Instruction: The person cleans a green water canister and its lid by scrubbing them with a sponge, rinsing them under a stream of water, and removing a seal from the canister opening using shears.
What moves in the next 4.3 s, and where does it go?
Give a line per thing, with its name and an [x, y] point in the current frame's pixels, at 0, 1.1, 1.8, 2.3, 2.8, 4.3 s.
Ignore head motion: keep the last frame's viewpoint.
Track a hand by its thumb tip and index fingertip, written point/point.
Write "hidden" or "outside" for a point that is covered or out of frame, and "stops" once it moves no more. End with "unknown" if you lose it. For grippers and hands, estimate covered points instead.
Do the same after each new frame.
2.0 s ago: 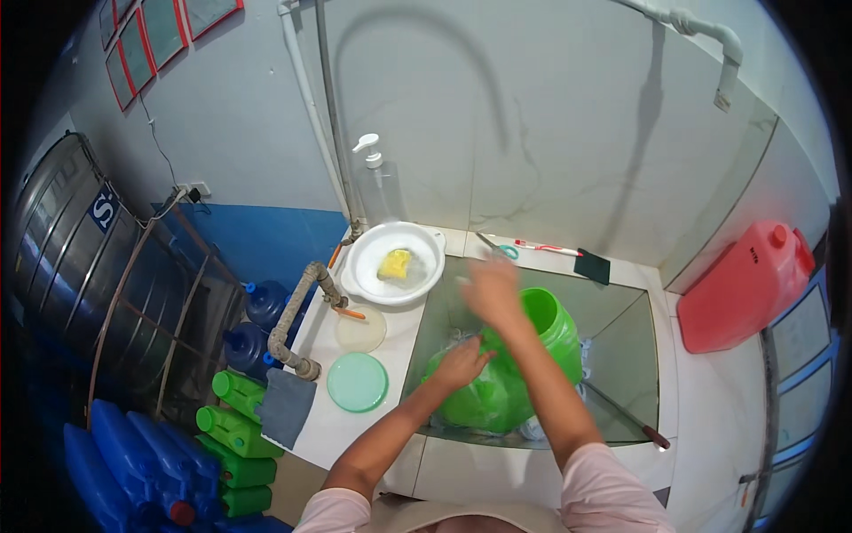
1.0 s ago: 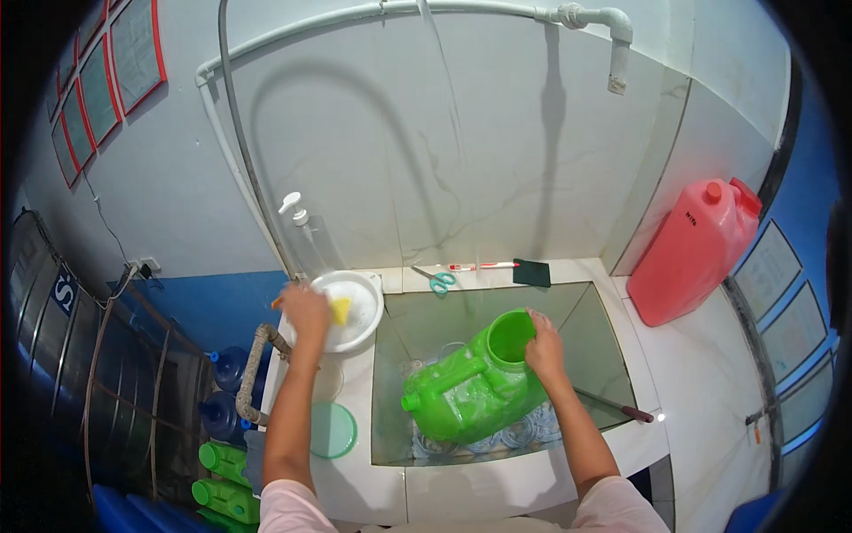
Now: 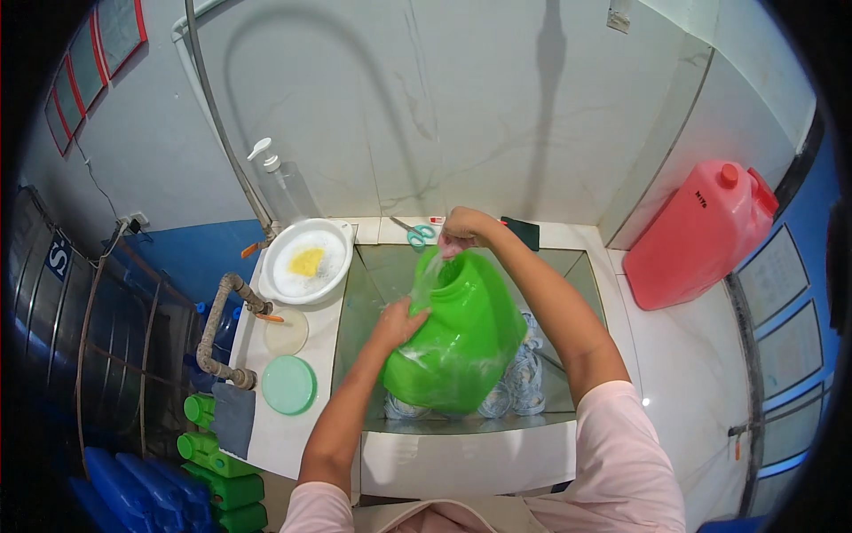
green water canister: [455, 336] [436, 368] [442, 366] [346, 320] stops
teal-handled scissors: [414, 233] [406, 232] [502, 291] [555, 316] [541, 294] [529, 284]
left hand: [426, 312]/[411, 304] [423, 380]/[416, 367] [372, 372]/[366, 358] [223, 304]/[214, 304] stops
right hand: [445, 234]/[440, 244] [415, 242]/[418, 240] [501, 291]/[507, 292] [563, 330]/[562, 308] [556, 304]/[553, 284] [542, 285]/[540, 271]

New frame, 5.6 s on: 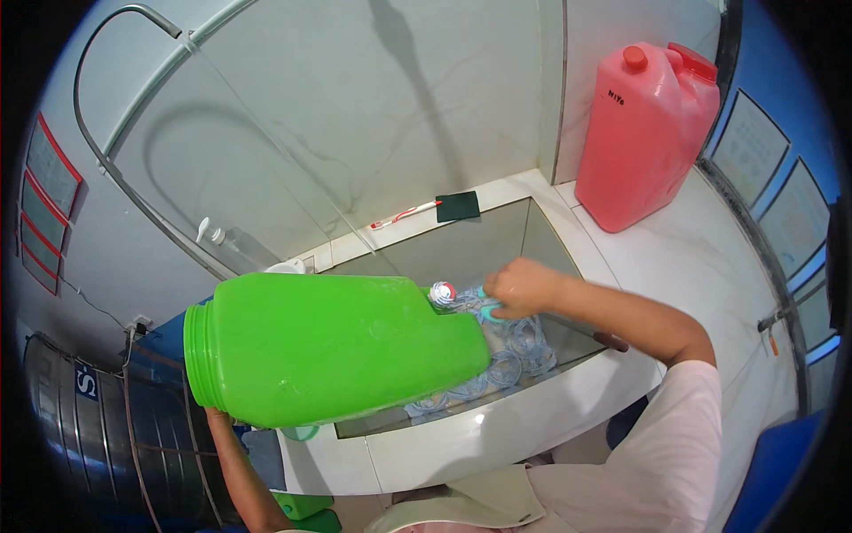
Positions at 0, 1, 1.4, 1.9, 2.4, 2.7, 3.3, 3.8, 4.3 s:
green water canister: [335, 349] [351, 347] [356, 367] [337, 352] [409, 343] [417, 346] [426, 316] [432, 305] [426, 325]
teal-handled scissors: [479, 305] [434, 264] [487, 259] [452, 229] [435, 210] stops
left hand: [222, 363]/[217, 362] [254, 374]/[247, 370] [251, 389]/[247, 381] [240, 395]/[235, 383] [362, 361]/[356, 353] [375, 362]/[372, 358] [395, 303]/[379, 296] [412, 278]/[403, 259] [397, 293]/[398, 309]
right hand: [500, 310]/[501, 292] [439, 274]/[446, 275] [483, 271]/[488, 274] [463, 238]/[468, 231] [376, 246]/[375, 250] [387, 249]/[387, 252] [375, 237]/[375, 246] [370, 231]/[370, 239] [385, 250]/[386, 246]

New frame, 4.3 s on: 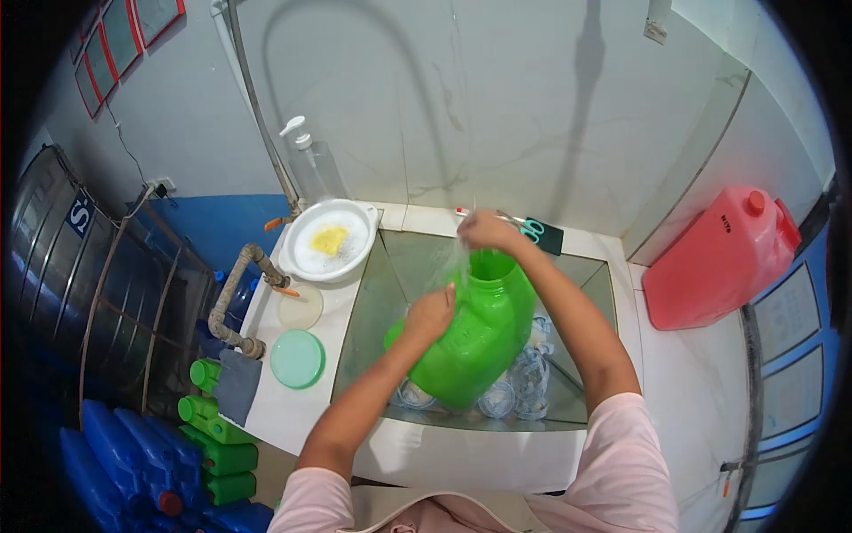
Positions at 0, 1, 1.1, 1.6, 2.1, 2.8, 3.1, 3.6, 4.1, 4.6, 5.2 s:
green water canister: [469, 330] [394, 285] [353, 261] [340, 237] [354, 238] [348, 277] [388, 275] [486, 279] [531, 276] [504, 331] [494, 320]
left hand: [458, 288]/[447, 303] [295, 368]/[324, 366] [245, 352]/[275, 344] [229, 344]/[258, 333] [244, 344]/[272, 335] [239, 369]/[262, 361] [268, 365]/[289, 357] [459, 221]/[451, 178] [466, 182]/[462, 179] [511, 315]/[512, 290] [518, 280]/[515, 255]
right hand: [465, 242]/[465, 238] [432, 136]/[450, 125] [424, 120]/[448, 114] [426, 108]/[453, 105] [424, 112]/[453, 110] [412, 135]/[438, 135] [441, 150]/[458, 132] [533, 296]/[539, 286] [592, 303]/[589, 289] [525, 300]/[542, 274] [470, 220]/[467, 225]

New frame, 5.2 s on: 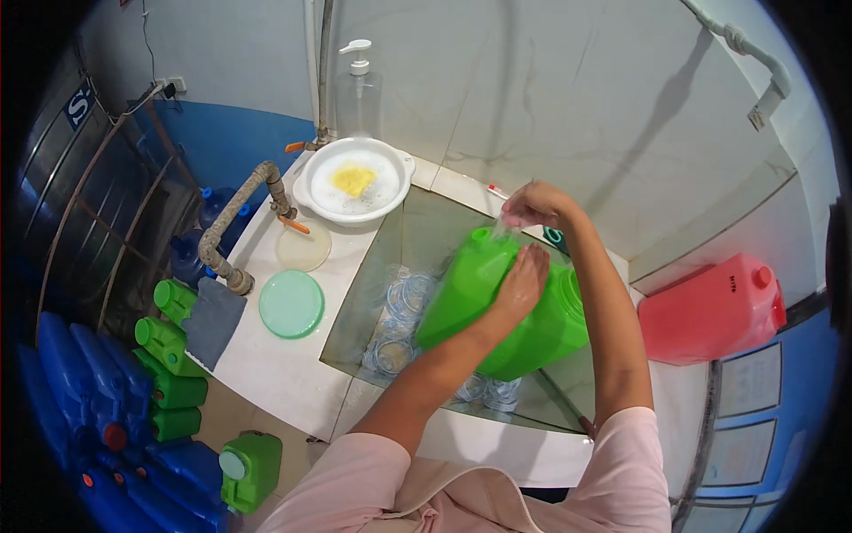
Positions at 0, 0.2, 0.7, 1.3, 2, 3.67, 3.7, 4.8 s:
green water canister: [503, 306] [502, 301] [468, 308] [475, 301] [473, 312] [437, 243] [433, 251] [416, 179]
left hand: [537, 274]/[541, 249] [514, 254]/[519, 237] [459, 279]/[441, 273] [464, 269]/[454, 242] [469, 270]/[457, 285] [261, 316]/[294, 309] [260, 323]/[294, 317] [227, 296]/[254, 284]
right hand: [511, 203]/[506, 206] [516, 204]/[511, 208] [515, 198]/[509, 201] [512, 194]/[504, 197] [480, 276]/[475, 243] [526, 110]/[542, 114] [521, 113]/[538, 117] [531, 78]/[553, 89]

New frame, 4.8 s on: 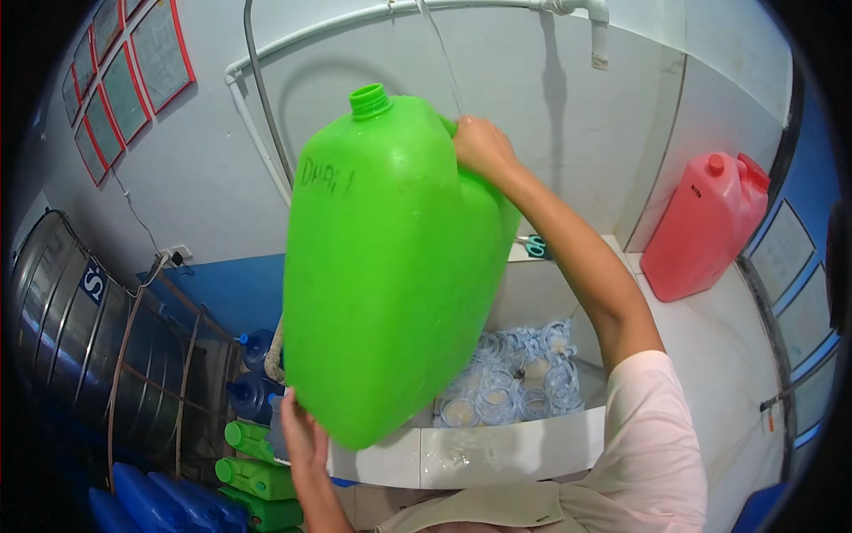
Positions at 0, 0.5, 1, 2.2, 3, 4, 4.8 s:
green water canister: [393, 264] [502, 285] [568, 274] [575, 279] [569, 279] hidden hidden
orange tap handle of the beige pipe: hidden hidden [328, 331] [302, 318] [301, 316] [298, 319] [333, 331]
left hand: [297, 393]/[314, 381] [335, 315]/[350, 288] [335, 314]/[327, 313] [301, 312]/[297, 309] [306, 315]/[295, 309] [305, 321]/[296, 312] [396, 315]/[405, 307]
right hand: [434, 154]/[455, 149] [576, 250]/[565, 240] [556, 316]/[548, 309] stops

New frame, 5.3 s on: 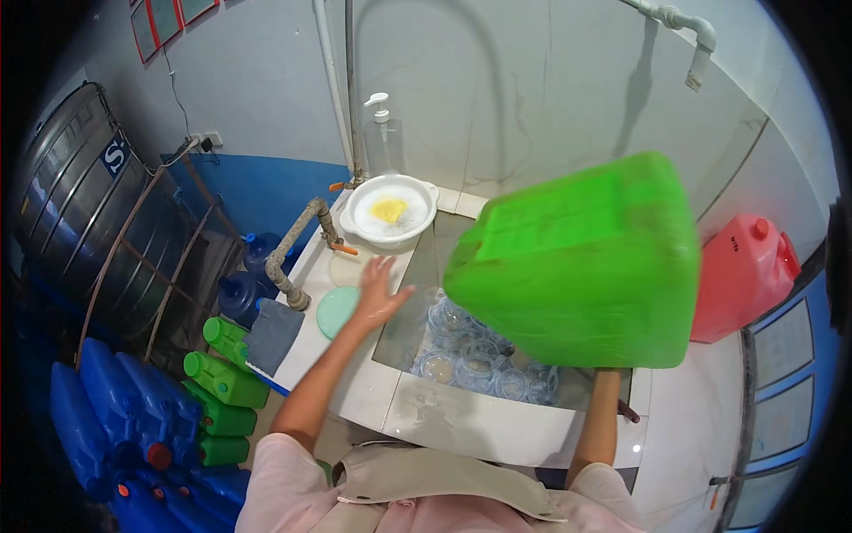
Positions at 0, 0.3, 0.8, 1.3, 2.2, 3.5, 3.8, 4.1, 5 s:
green water canister: hidden [518, 305] [540, 355] [543, 365] stops
large round green lid: [338, 312] [348, 317] [372, 285] [499, 255] [516, 220] [517, 220] [522, 225] [538, 222] [582, 296]
small green screw cap: hidden hidden hidden [337, 306] [337, 306] [331, 301] [413, 276] [486, 254] [500, 321]
left hand: [412, 292]/[389, 257] [369, 329]/[348, 284] [364, 260]/[376, 256] [471, 232]/[485, 240] [490, 248]/[493, 246] [337, 320]/[337, 304] [389, 286]/[392, 276] [484, 240]/[488, 243] [498, 320]/[497, 318]

